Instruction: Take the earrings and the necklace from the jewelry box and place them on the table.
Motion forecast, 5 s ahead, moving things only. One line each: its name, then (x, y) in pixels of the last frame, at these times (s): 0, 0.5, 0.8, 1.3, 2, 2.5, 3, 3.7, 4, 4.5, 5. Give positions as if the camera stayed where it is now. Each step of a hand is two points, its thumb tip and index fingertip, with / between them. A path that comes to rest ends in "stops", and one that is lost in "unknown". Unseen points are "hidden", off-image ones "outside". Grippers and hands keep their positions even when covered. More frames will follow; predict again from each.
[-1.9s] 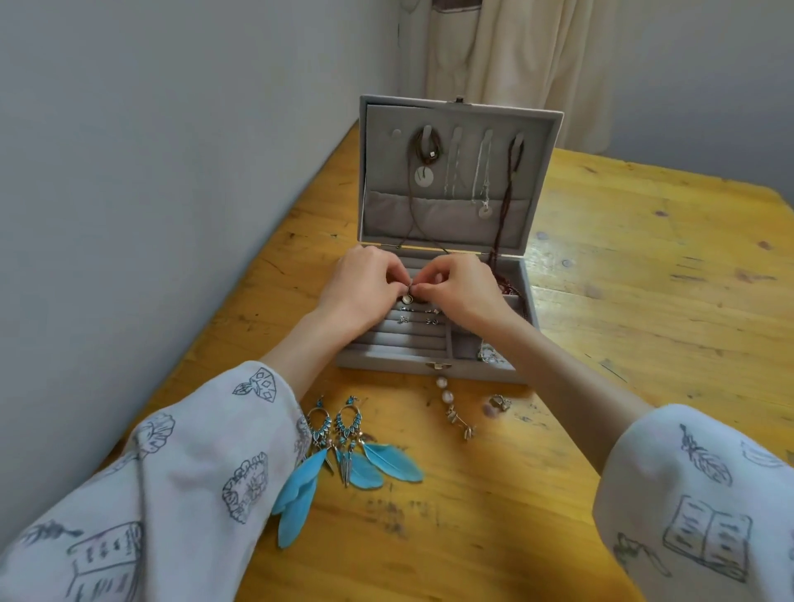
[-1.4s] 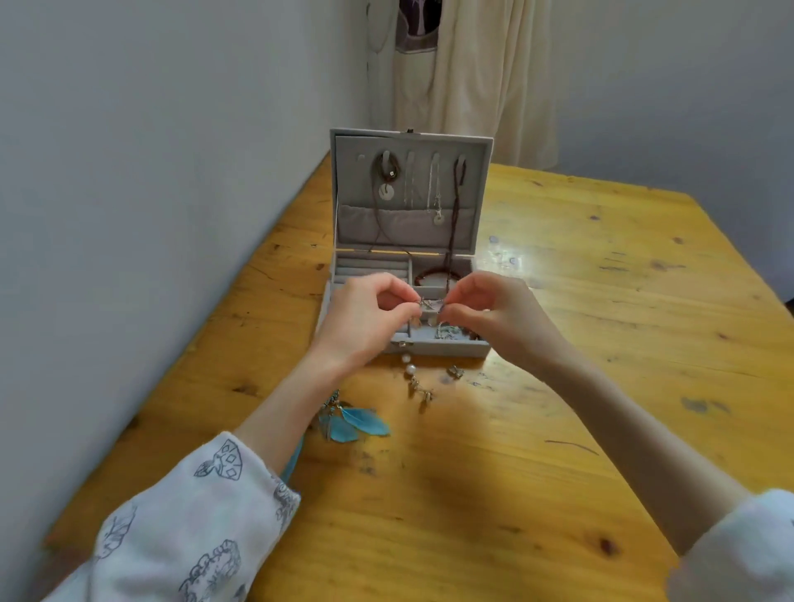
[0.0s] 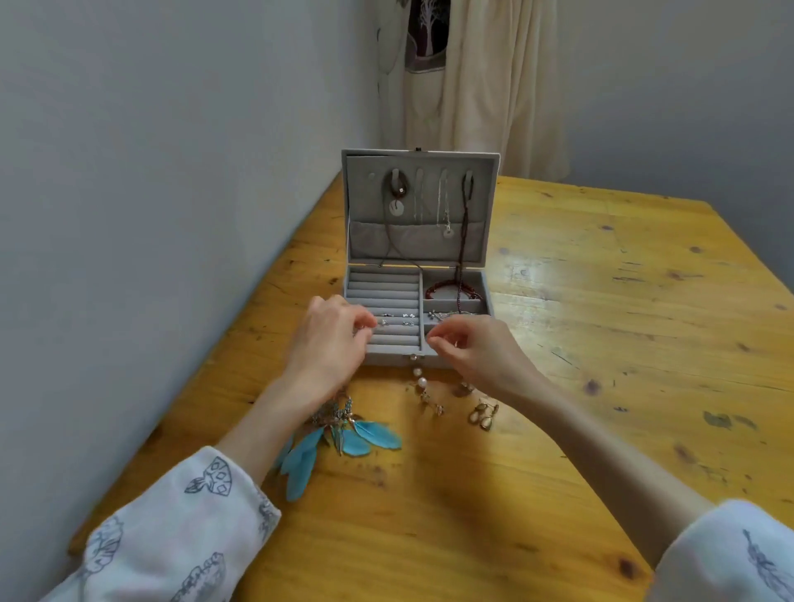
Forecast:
round crystal drop earring: (350, 321) (351, 320) (363, 335) (390, 368) (429, 453) stops
round crystal drop earring: (360, 322) (360, 320) (359, 319) (416, 387) (441, 455) stops
small stud earring: hidden hidden hidden hidden hidden hidden (382, 320) (384, 323) (395, 317) (472, 447) (482, 442)
small stud earring: hidden hidden hidden hidden hidden hidden (389, 318) (396, 309) (441, 335) (495, 447) (491, 451)
left hand: (370, 320)/(377, 310) (350, 294)/(348, 289) (352, 300)/(347, 299) (389, 348)/(393, 351) (425, 415)/(425, 417) (374, 315)/(383, 313) (376, 310)/(384, 297) (384, 305)/(386, 312) (394, 308)/(395, 311) (473, 455)/(467, 445) (478, 454)/(480, 441)
right hand: (430, 334)/(423, 337) (360, 304)/(352, 305) (364, 300)/(360, 303) (423, 369)/(414, 370) (442, 437)/(435, 429) (427, 330)/(417, 334) (398, 306)/(378, 297) (392, 297)/(391, 301) (437, 329)/(437, 335) (498, 446)/(499, 449) (513, 437)/(498, 436)

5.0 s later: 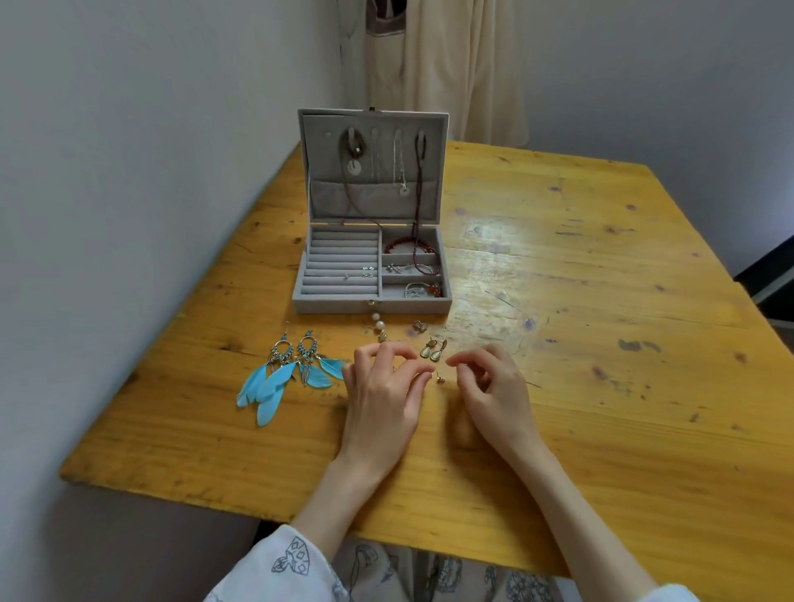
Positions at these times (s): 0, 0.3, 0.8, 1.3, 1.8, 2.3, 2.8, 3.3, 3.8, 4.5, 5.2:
small stud earring: hidden hidden (347, 274) (348, 276) (346, 276) (337, 286) (380, 421) stops
small stud earring: hidden hidden (364, 272) (364, 273) (362, 272) (351, 270) (397, 421) stops
left hand: (428, 380)/(429, 369) (382, 322)/(384, 307) (344, 270)/(346, 260) (347, 271)/(348, 265) (340, 266)/(344, 264) (336, 280)/(336, 281) (384, 419)/(385, 415) (385, 416)/(390, 403) (378, 413)/(385, 392) (354, 266)/(358, 255) (366, 270)/(367, 268)
right hand: (458, 365)/(445, 365) (435, 305)/(425, 301) (370, 266)/(362, 265) (368, 267)/(367, 268) (362, 264)/(360, 264) (351, 263)/(352, 267) (396, 421)/(400, 418) (393, 421)/(398, 417) (393, 421)/(397, 416) (374, 266)/(369, 261) (366, 269)/(366, 272)

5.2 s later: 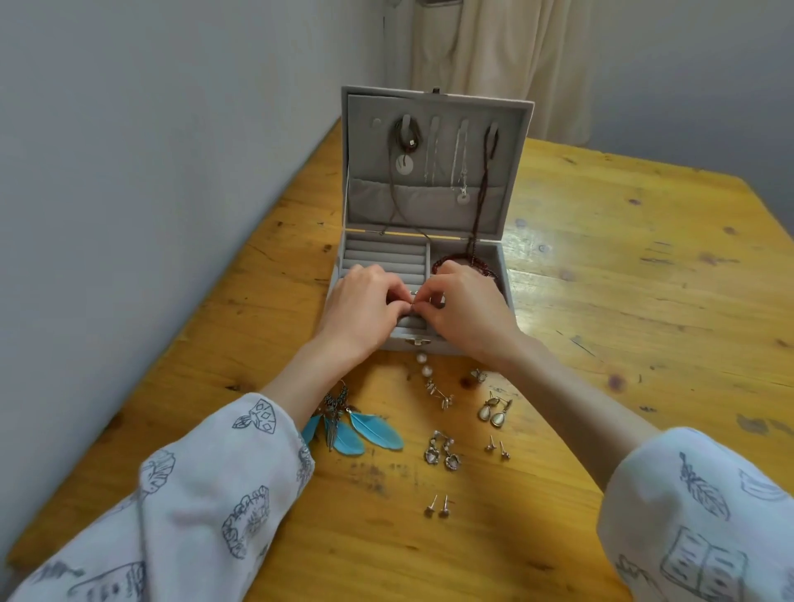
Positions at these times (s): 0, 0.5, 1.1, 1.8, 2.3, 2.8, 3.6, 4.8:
small stud earring: (409, 305) (434, 352) (505, 511) (497, 513) stops
small stud earring: (416, 305) (441, 351) (510, 505) (510, 518) stops
small stud earring: hidden (413, 298) (413, 298) (413, 298) (410, 289) (408, 293) (437, 405) (514, 374)
small stud earring: hidden (421, 298) (421, 298) (421, 298) (416, 289) (414, 293) (491, 408) (529, 374)
left hand: (411, 296)/(412, 292) (441, 345)/(438, 338) (518, 499)/(514, 484) (465, 414)/(470, 396) (409, 282)/(413, 269) (410, 284)/(408, 281) (443, 398)/(441, 398) (527, 354)/(525, 346)
right hand: (412, 295)/(410, 297) (433, 346)/(436, 350) (504, 500)/(500, 498) (512, 416)/(505, 425) (426, 282)/(411, 275) (410, 285)/(409, 288) (488, 405)/(487, 407) (535, 367)/(525, 363)

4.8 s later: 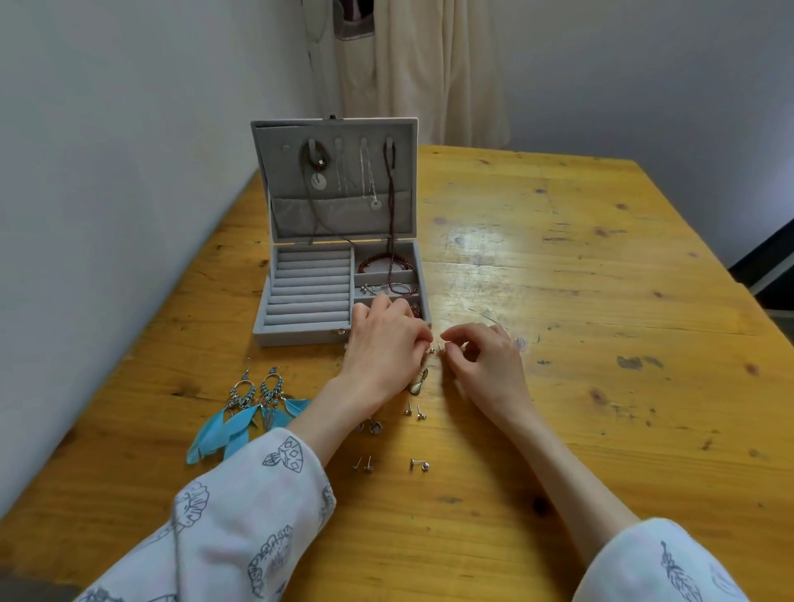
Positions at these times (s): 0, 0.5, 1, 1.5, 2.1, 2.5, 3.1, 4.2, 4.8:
brown cord necklace with disc pendant: (318, 169) (318, 169) (318, 169) (317, 170) (314, 171) (308, 157) (385, 166) (531, 209) (488, 255)
left hand: (434, 328)/(437, 323) (345, 313)/(351, 283) (326, 269)/(315, 238) (324, 271)/(318, 246) (332, 178)/(318, 179) (240, 97)/(264, 124) (300, 71)/(269, 77) (504, 122)/(528, 134) (497, 193)/(501, 199)
right hand: (447, 340)/(438, 338) (458, 319)/(451, 319) (363, 195)/(359, 192) (325, 149)/(331, 156) (312, 141)/(313, 142) (336, 186)/(329, 192) (461, 121)/(456, 138) (553, 245)/(548, 252) (495, 269)/(498, 270)

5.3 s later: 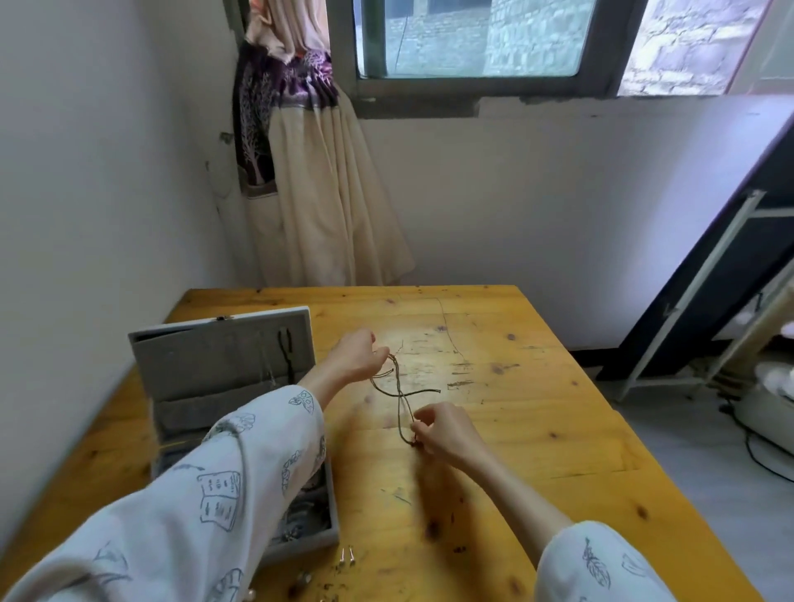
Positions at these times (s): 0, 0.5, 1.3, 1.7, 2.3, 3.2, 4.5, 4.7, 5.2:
brown cord necklace with disc pendant: (399, 395) (385, 388) stops
thin chain necklace with small charm: hidden hidden (240, 355) (222, 342) (218, 367) (215, 418) (249, 406) (280, 428) (324, 441)
left hand: (388, 345)/(375, 345) (232, 371)/(248, 367) (206, 384)/(212, 366) (203, 381)/(212, 364) (237, 363)/(249, 336) (180, 427)/(202, 363) (180, 366)/(190, 364) (206, 375)/(218, 376) (293, 394)/(296, 397)
right hand: (411, 421)/(410, 427) (294, 398)/(291, 399) (235, 356)/(241, 359) (219, 323)/(211, 327) (191, 288)/(188, 296) (176, 370)/(177, 385) (284, 474)/(264, 464) (291, 488)/(274, 488) (356, 513)/(340, 512)

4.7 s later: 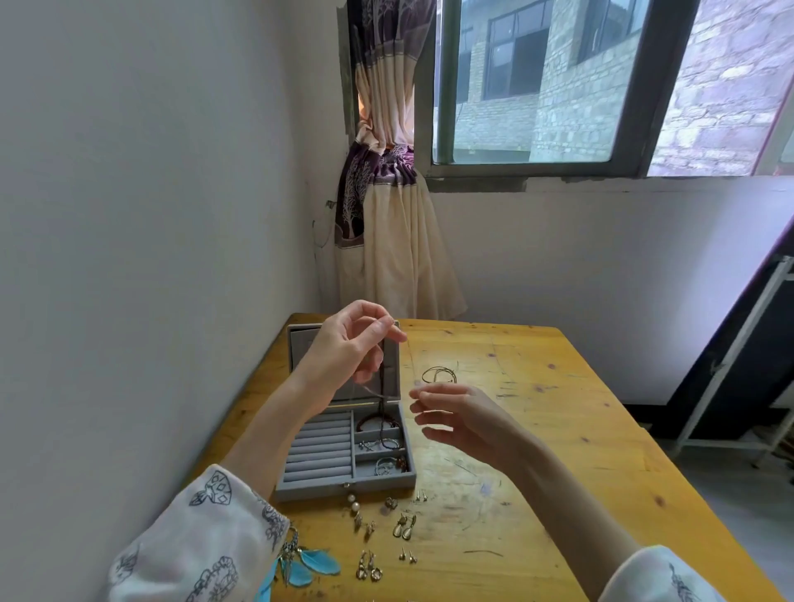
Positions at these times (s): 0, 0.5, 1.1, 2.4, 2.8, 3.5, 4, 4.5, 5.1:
thin chain necklace with small charm: (409, 364) (431, 382) (499, 412) (495, 400) (485, 396) stops
silver chain necklace with round pendant: (368, 356) (368, 356) (368, 356) (368, 356) (368, 356) (363, 352) (364, 333) (400, 330) (450, 369)
left hand: (390, 321)/(394, 322) (415, 349)/(418, 349) (462, 379)/(474, 381) (476, 369)/(482, 365) (400, 372)/(408, 370) (332, 393)/(338, 377) (338, 347)/(333, 322) (379, 348)/(390, 349) (414, 346)/(411, 349)
right hand: (414, 397)/(404, 397) (448, 418)/(438, 420) (521, 424)/(518, 425) (503, 397)/(497, 401) (431, 371)/(424, 374) (370, 348)/(371, 353) (361, 301)/(360, 303) (414, 322)/(409, 323) (490, 400)/(488, 399)

